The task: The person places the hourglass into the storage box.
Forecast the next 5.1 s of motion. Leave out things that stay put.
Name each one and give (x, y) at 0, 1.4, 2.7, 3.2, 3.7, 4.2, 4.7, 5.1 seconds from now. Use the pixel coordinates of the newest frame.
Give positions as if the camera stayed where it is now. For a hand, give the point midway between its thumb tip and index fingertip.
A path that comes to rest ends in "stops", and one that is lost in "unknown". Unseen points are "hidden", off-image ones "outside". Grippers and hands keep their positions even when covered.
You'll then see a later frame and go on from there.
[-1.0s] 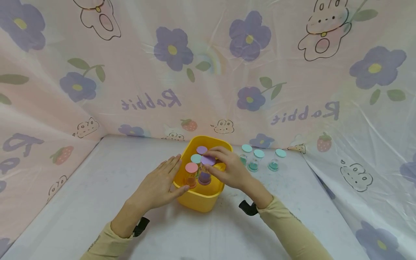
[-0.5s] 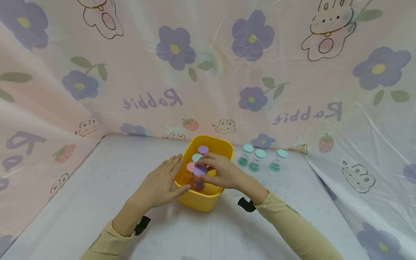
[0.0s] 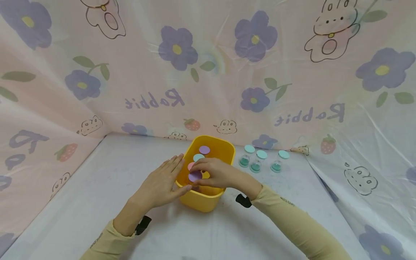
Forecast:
right hand: (193, 180) (190, 181) (253, 149) (277, 146) (286, 148) (285, 153) stops

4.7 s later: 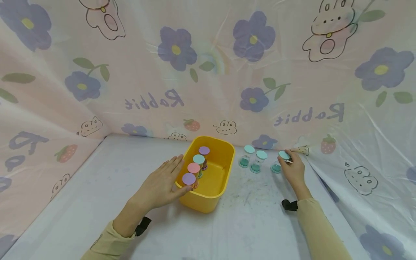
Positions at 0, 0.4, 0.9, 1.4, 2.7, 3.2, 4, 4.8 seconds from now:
teal hourglass: (280, 162) (280, 164) (277, 163) (268, 157) (226, 144) (217, 151) (215, 160) (215, 162)
right hand: (286, 154) (286, 155) (283, 155) (274, 147) (227, 136) (216, 144) (215, 155) (214, 158)

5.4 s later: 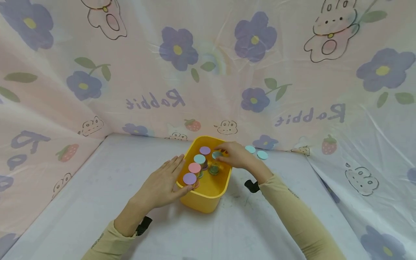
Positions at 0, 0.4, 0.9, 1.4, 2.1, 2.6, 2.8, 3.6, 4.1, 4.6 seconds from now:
teal hourglass: (261, 157) (261, 157) (261, 157) (261, 157) (259, 161) (259, 162) (260, 163) (259, 161) (255, 155) (244, 152)
right hand: (217, 155) (225, 150) (249, 148) (264, 151) (264, 154) (264, 155) (264, 156) (263, 153) (259, 147) (247, 142)

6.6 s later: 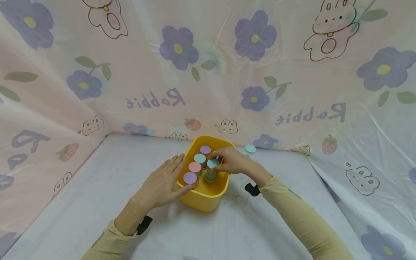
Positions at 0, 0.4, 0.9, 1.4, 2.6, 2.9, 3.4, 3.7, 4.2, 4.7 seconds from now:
right hand: (211, 167) (211, 167) (210, 166) (211, 163) (245, 145) (253, 143) (254, 145) (252, 147) stops

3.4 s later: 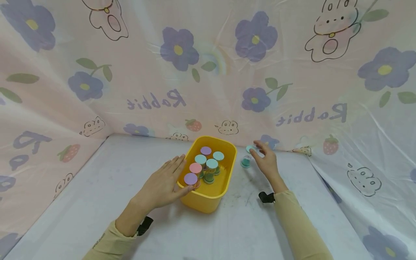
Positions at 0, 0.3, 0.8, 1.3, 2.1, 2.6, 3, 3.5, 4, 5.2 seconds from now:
teal hourglass: (248, 156) (248, 156) (249, 157) (248, 158) (253, 155) (252, 150) (244, 150) (229, 156) (218, 165) (207, 182)
right hand: (255, 146) (253, 148) (252, 149) (252, 149) (256, 146) (255, 141) (247, 141) (230, 147) (216, 158) (207, 179)

